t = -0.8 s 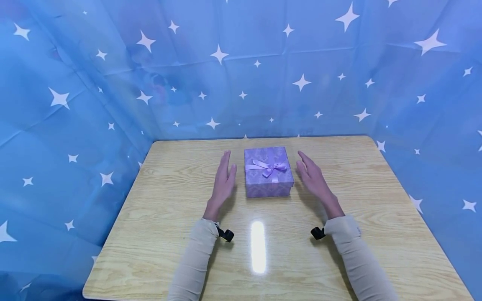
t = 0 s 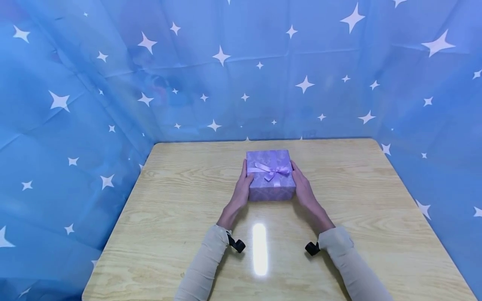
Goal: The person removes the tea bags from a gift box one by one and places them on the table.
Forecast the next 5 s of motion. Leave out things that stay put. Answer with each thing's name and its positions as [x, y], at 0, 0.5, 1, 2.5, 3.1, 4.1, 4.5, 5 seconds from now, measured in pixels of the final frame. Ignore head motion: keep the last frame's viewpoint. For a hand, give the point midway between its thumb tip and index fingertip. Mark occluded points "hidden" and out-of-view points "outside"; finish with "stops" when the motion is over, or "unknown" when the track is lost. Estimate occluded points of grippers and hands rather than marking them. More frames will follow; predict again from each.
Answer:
purple gift box lid with bow: [270, 169] [270, 169] [271, 170] [271, 170] [272, 168] [270, 166] [265, 163] [261, 163]
left hand: [254, 166] [254, 165] [256, 167] [255, 167] [255, 165] [251, 161] [246, 158] [242, 157]

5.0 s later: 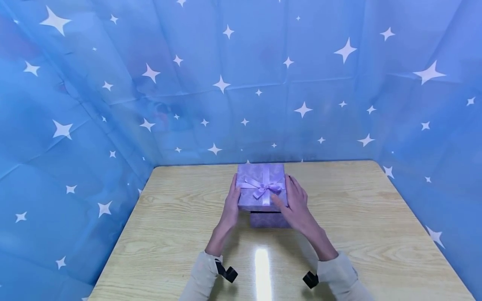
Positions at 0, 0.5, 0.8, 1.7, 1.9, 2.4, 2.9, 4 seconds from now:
purple gift box lid with bow: [261, 186] [255, 186] [246, 187] [225, 190] [222, 191] [217, 195] [214, 199] [214, 203]
left hand: [242, 180] [235, 181] [228, 183] [208, 187] [205, 189] [200, 193] [199, 198] [201, 201]
right hand: [286, 184] [274, 191] [264, 192] [243, 193] [241, 195] [234, 199] [231, 205] [231, 209]

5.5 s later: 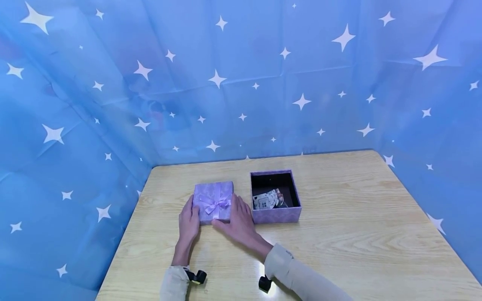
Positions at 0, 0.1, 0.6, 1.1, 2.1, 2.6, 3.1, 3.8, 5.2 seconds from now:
purple gift box base: [275, 197] [275, 197] [275, 197] [275, 197] [275, 197] [274, 197] [271, 198] [265, 198] [263, 198]
black and white tea bag: [267, 200] [267, 200] [267, 200] [267, 200] [267, 200] [267, 200] [267, 200] [267, 200] [253, 201]
right hand: [229, 207] [230, 206] [224, 202] [235, 199] [307, 168] [300, 177] [296, 179] [289, 178] [266, 198]

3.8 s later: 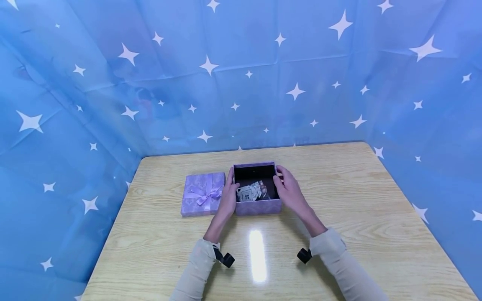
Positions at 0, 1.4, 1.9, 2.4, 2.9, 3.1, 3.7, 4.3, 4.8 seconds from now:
black and white tea bag: [251, 191] [245, 194] [245, 193] [243, 194] [243, 193] [244, 191] [247, 186] [257, 179] [267, 175]
right hand: [281, 170] [258, 190] [259, 190] [262, 192] [256, 190] [255, 186] [259, 179] [272, 170] [283, 165]

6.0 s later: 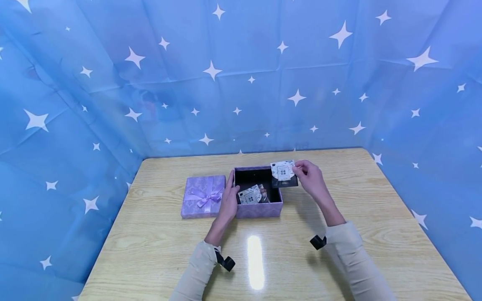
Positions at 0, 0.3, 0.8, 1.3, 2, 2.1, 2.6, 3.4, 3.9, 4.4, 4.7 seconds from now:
black and white tea bag: [284, 174] [287, 172] [293, 170] [298, 170] [298, 171] [298, 171] [295, 174] [291, 176] stops
right hand: [300, 168] [303, 166] [310, 165] [315, 165] [314, 167] [314, 167] [311, 169] [309, 172] stops

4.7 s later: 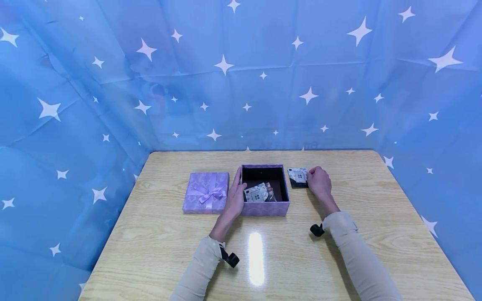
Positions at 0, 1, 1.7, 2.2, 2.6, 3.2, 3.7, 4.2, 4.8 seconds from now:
right hand: [316, 173] [316, 172] [299, 166] [278, 174] [270, 181] [267, 191] [265, 192] [264, 187] [263, 184]

